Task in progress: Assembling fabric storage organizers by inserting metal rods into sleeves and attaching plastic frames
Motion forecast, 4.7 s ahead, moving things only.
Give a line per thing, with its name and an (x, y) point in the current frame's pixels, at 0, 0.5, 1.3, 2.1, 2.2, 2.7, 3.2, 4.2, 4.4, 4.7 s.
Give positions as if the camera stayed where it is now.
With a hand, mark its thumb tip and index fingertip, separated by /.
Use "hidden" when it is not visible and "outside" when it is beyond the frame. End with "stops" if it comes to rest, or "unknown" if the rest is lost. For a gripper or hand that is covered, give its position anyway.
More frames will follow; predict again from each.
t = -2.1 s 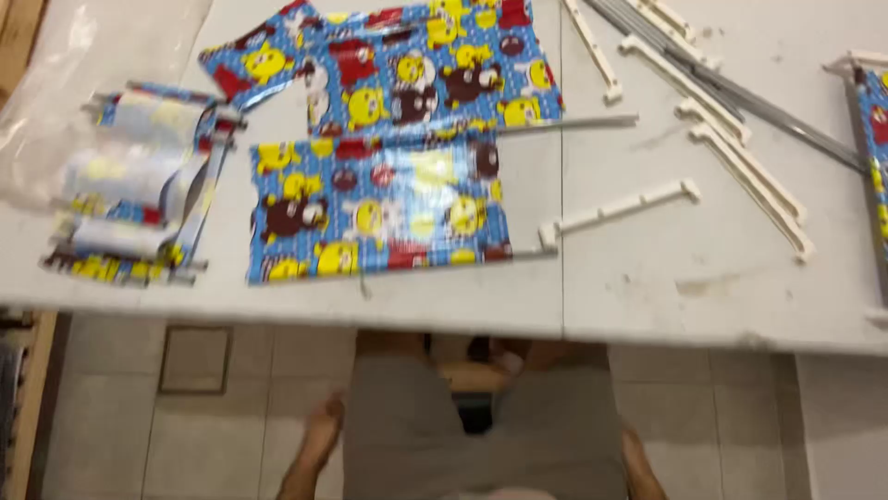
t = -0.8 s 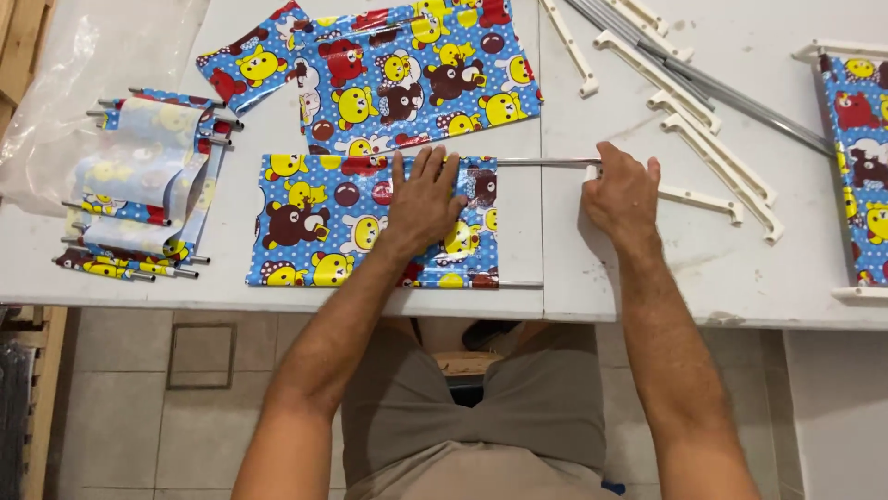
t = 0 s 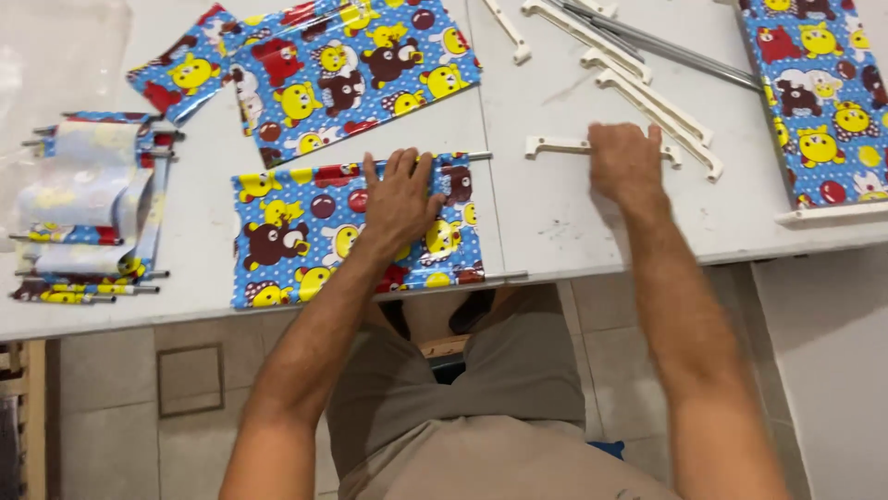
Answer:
blue cartoon fabric sheet: (355, 231) (370, 224) (379, 232) (387, 180) (389, 180) (382, 195) (379, 191) (382, 209) (371, 185) (433, 83)
thin metal rod: (364, 165) (380, 165) (387, 171) (396, 120) (397, 120) (395, 146) (396, 131) (398, 133) (405, 116) (541, 42)
thin metal rod: (395, 289) (395, 289) (414, 286) (407, 240) (403, 240) (405, 249) (405, 259) (404, 270) (387, 262) (358, 124)
white plastic frame bracket: (602, 147) (570, 204) (553, 228) (536, 168) (536, 166) (543, 190) (550, 187) (534, 197) (548, 219) (479, 224)
left hand: (445, 198)/(431, 153) (481, 165)/(474, 158) (497, 151)/(495, 163) (526, 228)/(524, 226) (530, 227)/(532, 224) (537, 252)/(519, 251) (541, 259)/(525, 259) (472, 303)/(472, 293) (440, 277)/(425, 260) (419, 218)/(406, 216)
right hand: (601, 153)/(595, 141) (561, 176)/(559, 158) (542, 181)/(538, 144) (545, 208)/(565, 180) (541, 213)/(556, 188) (555, 222)/(544, 223) (556, 224)/(549, 226) (530, 241)/(536, 238) (531, 264)/(537, 256) (580, 199)/(619, 183)

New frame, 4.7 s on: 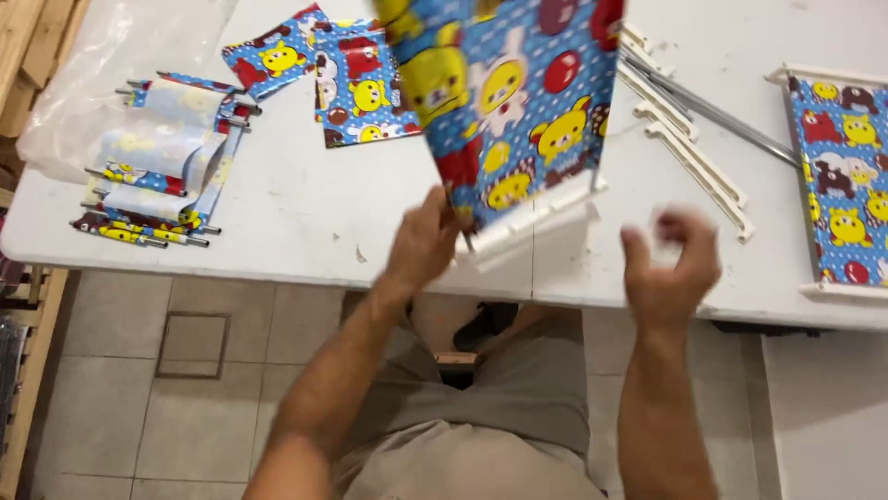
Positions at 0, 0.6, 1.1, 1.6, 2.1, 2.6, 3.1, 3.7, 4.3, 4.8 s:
blue cartoon fabric sheet: (506, 97) (561, 99) (554, 93) (590, 120) (470, 224) (484, 213) (484, 213) (472, 214) (473, 213) (467, 209)
thin metal rod: (613, 76) (673, 107) (678, 97) (663, 160) (456, 285) (462, 273) stops
thin metal rod: (423, 125) (448, 112) (448, 98) (483, 59) (488, 164) (502, 156) (502, 156) (510, 153) (508, 149) (497, 145)
white plastic frame bracket: (534, 222) (525, 210) (527, 209) (453, 238) (352, 222) (358, 189) (358, 189) (358, 189) (353, 195) (346, 195)
white plastic frame bracket: (701, 176) (701, 176) (701, 176) (701, 176) (701, 176) (695, 193) (702, 278) (621, 261) (610, 239) (605, 235)
left hand: (472, 213)/(459, 210) (461, 193)/(458, 185) (463, 196)/(459, 185) (419, 142)/(422, 119) (405, 150)/(421, 147) (503, 197)/(514, 182) (673, 312)/(648, 324) (558, 170)/(558, 169) (567, 163)/(560, 169) (557, 159)/(551, 169)
right hand: (622, 224)/(662, 214) (597, 169)/(602, 168) (587, 175)/(593, 175) (534, 251)/(548, 228) (602, 289)/(598, 254) (719, 233)/(742, 213) (720, 257)/(751, 220) (627, 205)/(637, 188) (622, 186)/(627, 168) (611, 183)/(616, 161)

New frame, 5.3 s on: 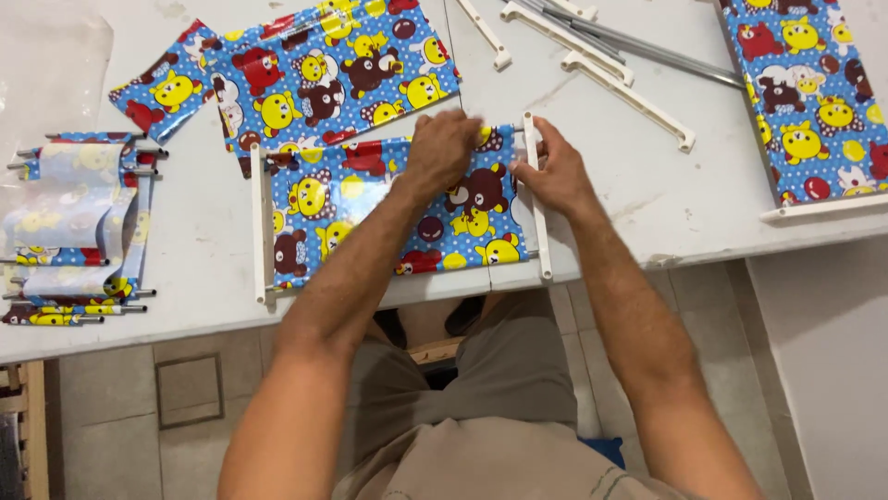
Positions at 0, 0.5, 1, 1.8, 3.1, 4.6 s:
blue cartoon fabric sheet: (397, 206) (390, 202) (381, 197) (374, 200) (442, 221) (448, 303)
thin metal rod: (405, 272) (396, 267) (387, 264) (377, 268) (438, 322) (446, 371)
thin metal rod: (391, 142) (391, 146) (382, 156) (369, 169) (369, 160) (424, 283)
white plastic frame bracket: (259, 224) (254, 222) (236, 233) (227, 238) (200, 238) (257, 331)
white plastic frame bracket: (537, 197) (536, 189) (531, 183) (524, 183) (609, 211) (625, 295)
left hand: (476, 133)/(476, 139) (525, 256)/(524, 253) (522, 249)/(529, 231) (519, 253)/(517, 252) (235, 289)/(267, 274) (192, 263)/(228, 244)
right hand: (512, 167)/(534, 118) (538, 235)/(556, 207) (535, 217)/(544, 196) (529, 220)/(538, 200) (610, 245)/(591, 236) (660, 262)/(644, 191)

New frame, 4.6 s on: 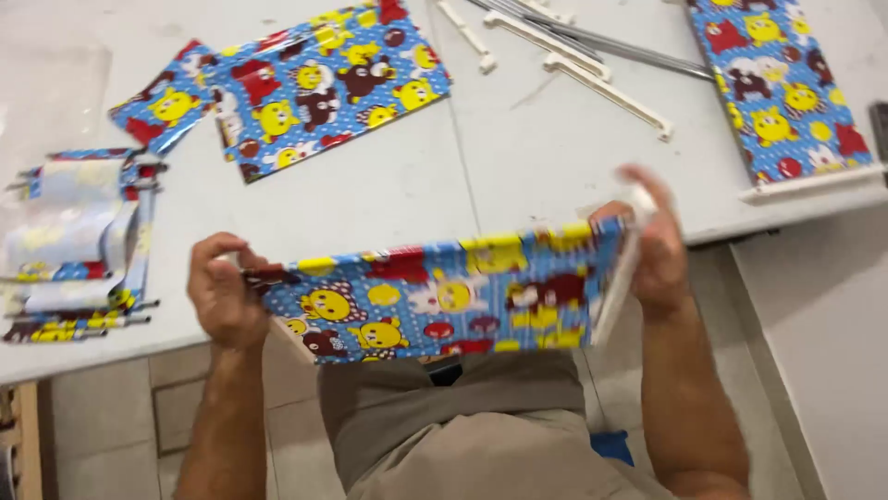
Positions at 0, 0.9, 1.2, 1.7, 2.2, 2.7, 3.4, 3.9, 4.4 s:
blue cartoon fabric sheet: (451, 294) (750, 68) stops
white plastic frame bracket: (275, 317) (600, 31) outside outside outside outside outside hidden hidden
white plastic frame bracket: (620, 271) (797, 158) stops
white plastic frame bracket: (610, 92) (610, 92) (610, 92) (610, 92) (564, 99) (555, 116) (547, 152) stops
blue cartoon fabric sheet: (333, 100) (333, 100) (333, 100) (327, 123) (324, 102) (326, 98) (330, 122) (344, 219) (347, 242)
thin metal rod: (638, 54) (638, 54) (638, 54) (638, 54) (638, 54) (632, 30) (613, 152) (593, 188) (597, 253)
thin metal rod: hidden hidden hidden (633, 52) (633, 52) (637, 35) (619, 161) (639, 223) (629, 277)
left hand: (206, 260)/(238, 244) (381, 257)/(378, 234) (352, 157)/(349, 138) (359, 168)/(352, 160) (346, 160)/(344, 150) (342, 159)/(342, 147) (353, 164)/(356, 164) (340, 269)/(347, 273) (456, 194)/(462, 175)
right hand: (650, 231)/(630, 171) (787, 193)/(819, 195) (637, 254)/(651, 240) (587, 157)/(597, 146) (594, 120)/(596, 110) (642, 51)/(644, 38) (584, 155)/(600, 139) (624, 236)/(627, 236) (607, 264)/(605, 257)

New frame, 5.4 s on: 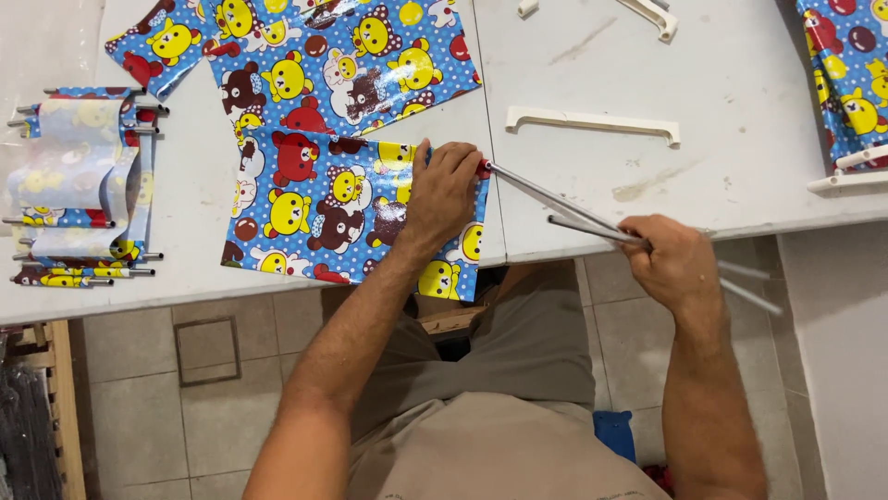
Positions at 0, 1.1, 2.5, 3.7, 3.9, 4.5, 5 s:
blue cartoon fabric sheet: (358, 211) (377, 219) (373, 166) (360, 161) (361, 167) (382, 173) (386, 175)
thin metal rod: (631, 237) (478, 155) (382, 100) (372, 101) (370, 110) (385, 114) (390, 113)
thin metal rod: (652, 246) (624, 149) (628, 306) (543, 235) (499, 235) (398, 231) (397, 237)
left hand: (479, 173)/(483, 154) (488, 166)/(502, 160) (489, 234)/(485, 219) (466, 225)/(465, 222) (474, 229)/(472, 231) (501, 225)/(500, 225) (512, 233)/(496, 212)
right hand: (619, 237)/(620, 228) (606, 150)/(613, 161) (607, 292)/(600, 276) (568, 209)/(575, 178) (664, 191)/(656, 179) (527, 179)/(510, 173) (570, 134)/(599, 105)

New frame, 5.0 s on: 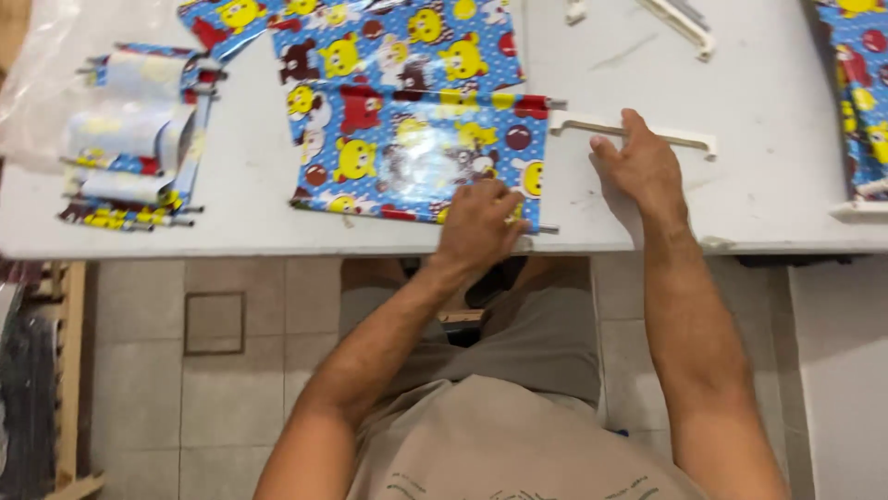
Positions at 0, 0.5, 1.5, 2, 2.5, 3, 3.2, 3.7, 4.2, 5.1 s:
white plastic frame bracket: (634, 132) (664, 154) (596, 187) (580, 180) (583, 168) (584, 170) (586, 170) (573, 164) stops
blue cartoon fabric sheet: (422, 156) (416, 159) (410, 170) (421, 175) (431, 179) (434, 179) (432, 177) (420, 172) (437, 150) (426, 160)
thin metal rod: (430, 96) (430, 96) (427, 111) (431, 110) (433, 118) (436, 115) (433, 115) (421, 105) (452, 90) (436, 111)
thin metal rod: (423, 217) (416, 227) (416, 227) (428, 240) (441, 245) (444, 243) (442, 242) (432, 238) (432, 218) (425, 220)
left hand: (533, 224)/(520, 204) (545, 207)/(543, 189) (518, 117)/(522, 112) (531, 108)/(528, 113) (530, 96)/(530, 109) (534, 95)/(535, 105) (530, 96)/(534, 109) (525, 99)/(521, 113) (555, 238)/(562, 229) (565, 233)/(552, 228)
right hand: (597, 140)/(627, 116) (658, 162)/(679, 133) (598, 146)/(603, 114) (576, 145)/(576, 103) (578, 135)/(584, 89) (583, 137)/(587, 89) (581, 138)/(586, 86) (567, 132)/(571, 85) (576, 208)/(589, 196) (578, 203)/(588, 172)

